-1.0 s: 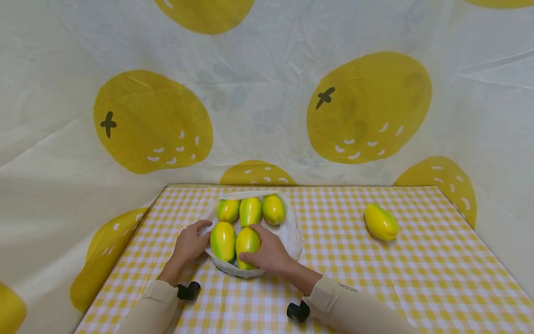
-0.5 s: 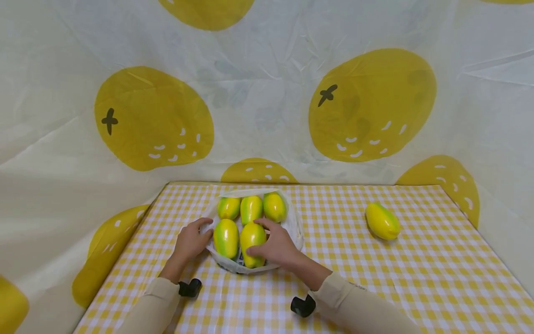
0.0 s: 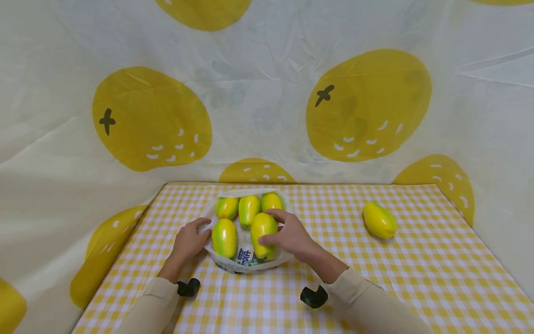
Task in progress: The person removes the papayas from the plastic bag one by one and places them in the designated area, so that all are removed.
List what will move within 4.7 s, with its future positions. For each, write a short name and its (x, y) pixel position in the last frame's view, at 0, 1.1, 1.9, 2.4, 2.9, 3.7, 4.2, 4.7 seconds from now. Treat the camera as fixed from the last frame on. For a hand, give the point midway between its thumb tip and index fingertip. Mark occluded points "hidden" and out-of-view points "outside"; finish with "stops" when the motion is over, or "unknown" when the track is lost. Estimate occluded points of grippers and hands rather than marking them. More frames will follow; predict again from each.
yellow-green papaya: (264, 236) (286, 225) (300, 220) (308, 216) (316, 214) (326, 212) (334, 211) (339, 209)
right hand: (266, 226) (289, 215) (303, 209) (312, 206) (320, 204) (330, 202) (338, 201) (343, 199)

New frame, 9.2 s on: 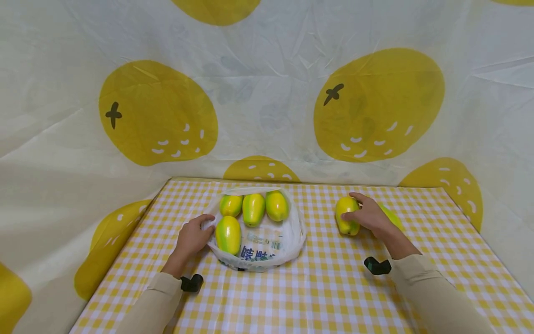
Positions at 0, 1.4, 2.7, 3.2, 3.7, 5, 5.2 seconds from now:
right hand: (352, 204) (318, 204) (295, 216) (271, 225) (249, 230) (228, 234) (226, 235)

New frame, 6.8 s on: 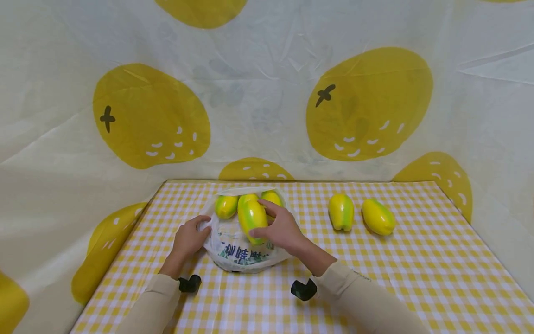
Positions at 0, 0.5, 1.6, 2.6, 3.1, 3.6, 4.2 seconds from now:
yellow-green papaya: (253, 219) (266, 215) (288, 205) (299, 202) (303, 202) (306, 202) (309, 202)
right hand: (257, 216) (269, 209) (293, 199) (305, 195) (310, 196) (312, 195) (315, 194)

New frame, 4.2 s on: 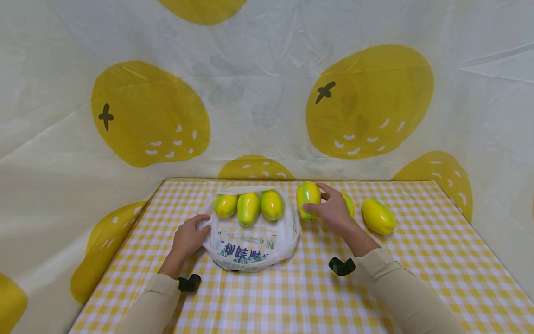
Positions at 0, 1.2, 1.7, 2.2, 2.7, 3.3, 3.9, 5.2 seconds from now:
yellow-green papaya: (309, 201) (313, 204) (311, 209) (310, 214) stops
right hand: (315, 193) (320, 196) (318, 202) (316, 206) (315, 208) (314, 206) (301, 200) (274, 202)

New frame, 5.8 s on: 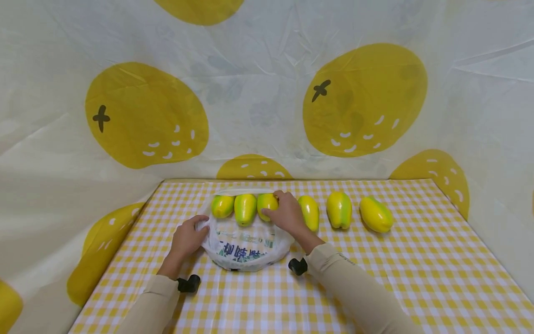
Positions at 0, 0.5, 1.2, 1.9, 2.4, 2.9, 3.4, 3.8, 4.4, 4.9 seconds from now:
yellow-green papaya: (268, 206) (268, 206) (270, 211) (280, 211) (289, 214) (295, 217) (298, 220) (299, 221) (308, 229) (314, 232)
right hand: (273, 202) (273, 203) (274, 210) (286, 211) (296, 213) (303, 218) (305, 221) (308, 222) (315, 227) (322, 231)

